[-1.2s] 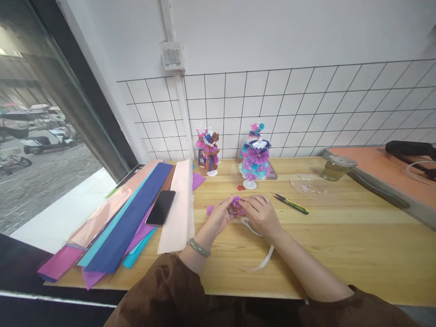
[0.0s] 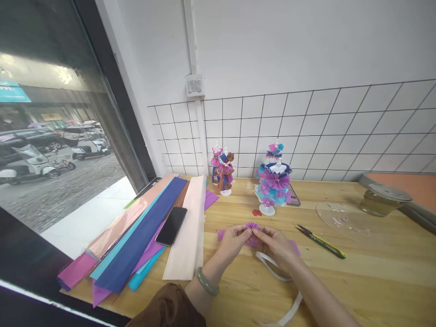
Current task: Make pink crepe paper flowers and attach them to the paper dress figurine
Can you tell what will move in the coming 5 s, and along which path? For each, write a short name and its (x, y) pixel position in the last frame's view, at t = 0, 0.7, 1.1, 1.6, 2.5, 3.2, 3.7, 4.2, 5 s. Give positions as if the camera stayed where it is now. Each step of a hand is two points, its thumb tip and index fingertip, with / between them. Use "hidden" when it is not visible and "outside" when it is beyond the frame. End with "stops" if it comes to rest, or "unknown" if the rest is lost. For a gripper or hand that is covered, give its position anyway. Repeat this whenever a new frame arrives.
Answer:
brown, purple and navy paper dress figurine: (225, 173) (225, 173) (225, 173) (225, 173) (225, 173) (223, 184) (227, 198) (233, 182) (243, 174)
left hand: (253, 230)/(259, 232) (254, 234)/(251, 233) (256, 234)/(254, 235) (241, 215)/(235, 207) (229, 148)/(229, 151) (222, 154)/(222, 156) (229, 166)/(230, 169) (234, 153)/(235, 155) (246, 149)/(247, 145)

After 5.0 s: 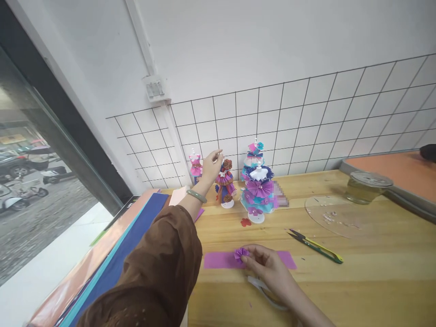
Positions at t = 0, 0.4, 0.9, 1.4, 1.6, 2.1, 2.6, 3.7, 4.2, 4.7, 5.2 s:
small purple-pink crepe paper flower: (241, 254) (239, 254) (242, 258) (237, 252) (234, 249) (219, 218) (208, 207) (205, 202) stops
brown, purple and navy paper dress figurine: (225, 183) (222, 184) (216, 200) (216, 217) (212, 219) (216, 223) (213, 226) stops
left hand: (223, 156)/(223, 150) (223, 159)/(225, 153) (209, 169)/(208, 159) (212, 187)/(214, 179) (211, 186)/(213, 180) (214, 187)/(216, 187) (199, 184)/(213, 183) (206, 213)/(207, 183) (206, 212)/(209, 185) stops

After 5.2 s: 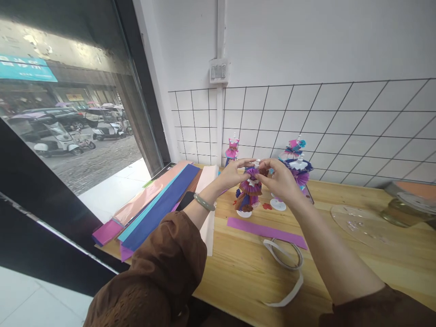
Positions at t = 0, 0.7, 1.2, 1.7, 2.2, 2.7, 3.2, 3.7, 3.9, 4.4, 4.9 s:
right hand: (257, 174)/(259, 171) (259, 175)/(258, 168) (259, 174)/(259, 165) (262, 175)/(258, 166) (267, 167)/(260, 158) (261, 162)/(255, 159) (261, 162)/(254, 162) (262, 162)/(254, 161) (266, 164)/(259, 157) (263, 177)/(256, 163) (266, 177)/(260, 163)

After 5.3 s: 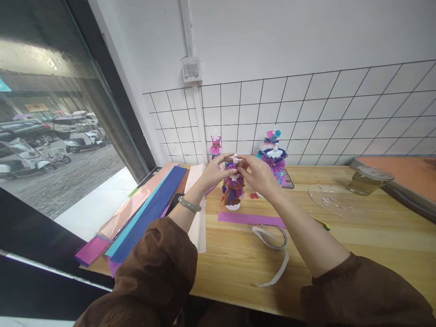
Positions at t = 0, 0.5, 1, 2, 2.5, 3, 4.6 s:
small purple-pink crepe paper flower: (231, 166) (232, 168) (231, 167) (230, 148) (230, 142) stops
brown, purple and navy paper dress figurine: (233, 184) (233, 183) (232, 181) (231, 163) (231, 158) stops
left hand: (237, 171)/(236, 155) (230, 160)/(233, 151) (219, 149)/(226, 149) (219, 203)/(223, 204) unknown
right hand: (241, 168)/(235, 157) (246, 156)/(242, 152) (235, 155)/(233, 159) unknown

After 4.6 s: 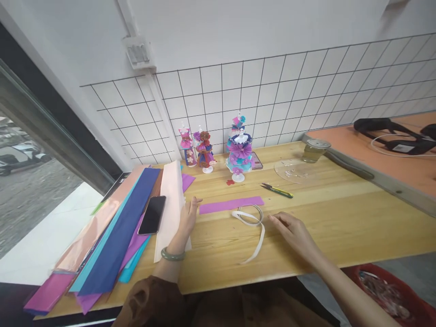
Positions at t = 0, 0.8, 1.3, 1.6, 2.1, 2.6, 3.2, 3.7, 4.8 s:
purple-pink crepe paper strip: (232, 204) (230, 201) (228, 199) (220, 200) (220, 212) (217, 216) (210, 196) (223, 193) (222, 193)
white tape roll with loose tail: (249, 214) (249, 214) (263, 207) (277, 205) stops
left hand: (197, 199)/(203, 201) (204, 206)/(204, 204) (204, 204)/(202, 206) (200, 199)/(199, 199) (207, 209)/(205, 201) (220, 238)/(222, 237) (214, 196)/(214, 192) (228, 193)/(228, 193) (230, 196)/(227, 194)
right hand: (272, 219)/(272, 226) (260, 214)/(257, 216) (274, 208)/(275, 214) (288, 203)/(288, 207) (227, 211)/(220, 217) (213, 192)/(212, 190) (230, 199)/(223, 188) (237, 201)/(228, 185) (234, 201)/(230, 204)

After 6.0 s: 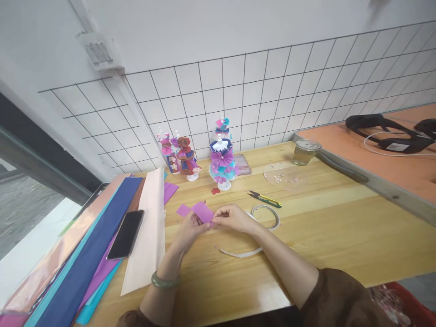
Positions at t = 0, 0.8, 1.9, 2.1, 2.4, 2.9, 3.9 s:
left hand: (212, 224)/(206, 202) (212, 222)/(213, 216) (211, 219)/(213, 219) (212, 219)/(213, 219) (213, 222)/(214, 217) stops
right hand: (213, 220)/(213, 224) (214, 218)/(214, 219) (214, 220)/(214, 221) (215, 219)/(214, 220) (215, 218)/(215, 219) stops

